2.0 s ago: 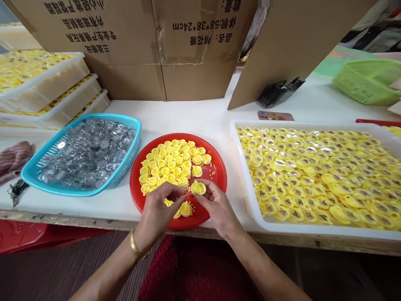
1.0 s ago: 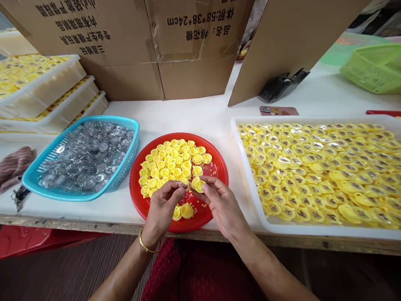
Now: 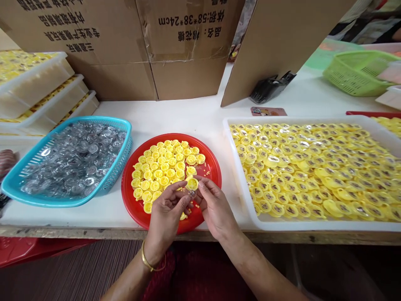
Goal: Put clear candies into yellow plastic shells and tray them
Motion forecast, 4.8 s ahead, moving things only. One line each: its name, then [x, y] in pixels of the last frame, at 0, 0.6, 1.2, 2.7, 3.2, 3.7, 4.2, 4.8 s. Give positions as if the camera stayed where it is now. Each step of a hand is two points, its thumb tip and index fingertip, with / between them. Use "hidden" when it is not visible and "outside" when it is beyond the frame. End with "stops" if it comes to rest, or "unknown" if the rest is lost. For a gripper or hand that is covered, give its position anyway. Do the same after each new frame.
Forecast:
yellow plastic shell: [192, 184] [190, 186] [190, 185] [272, 171] [262, 166] hidden hidden hidden
yellow plastic shell: hidden hidden hidden hidden hidden hidden [179, 183] [201, 175]
left hand: [192, 194]/[186, 183] [192, 188]/[184, 188] [191, 187]/[184, 190] [203, 199]/[197, 194] [195, 201]/[194, 201] [182, 202]/[184, 204] [161, 196]/[164, 198] [169, 189]/[172, 193]
right hand: [199, 181]/[196, 177] [191, 185]/[193, 182] [191, 186]/[192, 182] [272, 161]/[275, 165] [265, 159]/[273, 163] [277, 164]/[283, 163] [178, 189]/[177, 180] [200, 179]/[201, 171]

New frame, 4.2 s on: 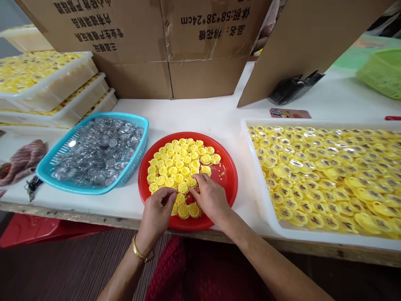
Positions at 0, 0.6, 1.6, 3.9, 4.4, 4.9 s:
yellow plastic shell: [192, 181] [216, 175] [217, 168] [211, 182] [208, 185] [207, 182]
clear round candy piece: hidden hidden hidden hidden [195, 182] [200, 190]
left hand: [177, 192]/[179, 195] [185, 186]/[187, 190] [195, 168]/[202, 164] [181, 170]/[176, 168] [195, 186]/[192, 180] [201, 188]/[199, 185]
right hand: [192, 187]/[191, 178] [215, 179]/[217, 171] [215, 169]/[219, 163] [208, 186]/[207, 179] [205, 188]/[205, 178] [214, 180]/[210, 177]

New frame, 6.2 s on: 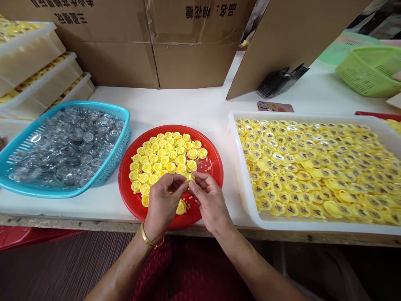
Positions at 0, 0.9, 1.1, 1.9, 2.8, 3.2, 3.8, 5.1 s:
yellow plastic shell: [181, 169] [181, 169] [181, 169] [181, 169] [181, 169] [181, 169] [181, 169] [203, 182]
left hand: [188, 183]/[186, 182] [188, 184]/[185, 184] [188, 184]/[185, 184] [192, 184]/[184, 182] [206, 191]/[201, 185] [199, 194]/[198, 190] [172, 185]/[177, 187] [177, 191]/[179, 195]
right hand: [190, 182]/[193, 173] [188, 183]/[192, 173] [195, 178]/[194, 177] [194, 179]/[199, 178] [251, 165]/[258, 162] [257, 164]/[255, 165] [183, 173]/[184, 163] [202, 184]/[205, 178]

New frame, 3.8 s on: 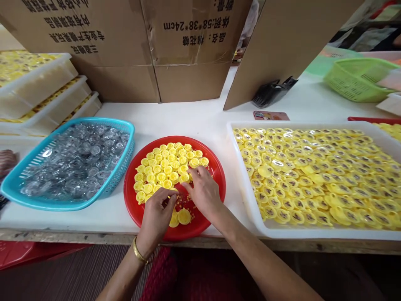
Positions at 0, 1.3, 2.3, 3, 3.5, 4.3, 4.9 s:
yellow plastic shell: [184, 178] [205, 191] [203, 193] [192, 194] [192, 194] [197, 191] [194, 194]
left hand: [175, 195]/[180, 196] [180, 200]/[182, 204] [198, 192]/[198, 198] [101, 169]/[102, 171] [95, 171]/[99, 172] [189, 194]/[191, 190] [191, 198]/[191, 188]
right hand: [185, 182]/[186, 172] [204, 193]/[207, 187] [197, 194]/[198, 187] [188, 197]/[194, 189] [188, 198]/[193, 189] [192, 194]/[195, 187] [192, 199]/[195, 183]

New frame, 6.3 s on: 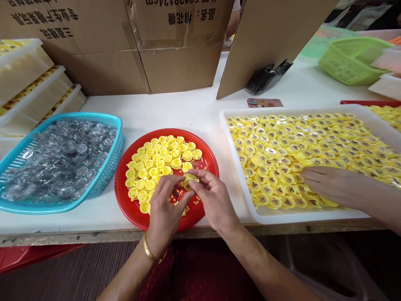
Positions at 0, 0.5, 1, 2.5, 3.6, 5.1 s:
yellow plastic shell: [190, 180] [191, 185] [248, 175] hidden hidden hidden
yellow plastic shell: [187, 167] [187, 167] [187, 167] [187, 167] [206, 176] [191, 183]
left hand: [189, 188]/[185, 178] [190, 192]/[187, 187] [213, 203]/[201, 180] [196, 199]/[199, 197] [193, 192]/[196, 193] unknown
right hand: [188, 179]/[188, 172] [191, 183]/[192, 175] [254, 172]/[250, 162] [292, 156]/[295, 148] [206, 179]/[207, 172] [191, 190]/[188, 177]

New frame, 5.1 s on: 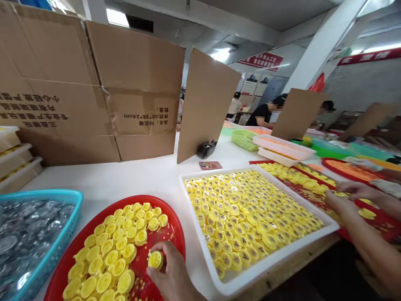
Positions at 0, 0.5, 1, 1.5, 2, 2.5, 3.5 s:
yellow plastic shell: [155, 260] [157, 257] [165, 252] [163, 251] [158, 252] [158, 254] [158, 249]
clear round candy piece: hidden hidden hidden [149, 257] [144, 255] [139, 252] hidden
right hand: [154, 271]/[152, 252] [151, 275]/[155, 251] [163, 259]/[161, 243] [162, 254]/[160, 243] [157, 254]/[157, 244] [158, 255]/[157, 246] [159, 253]/[160, 244]

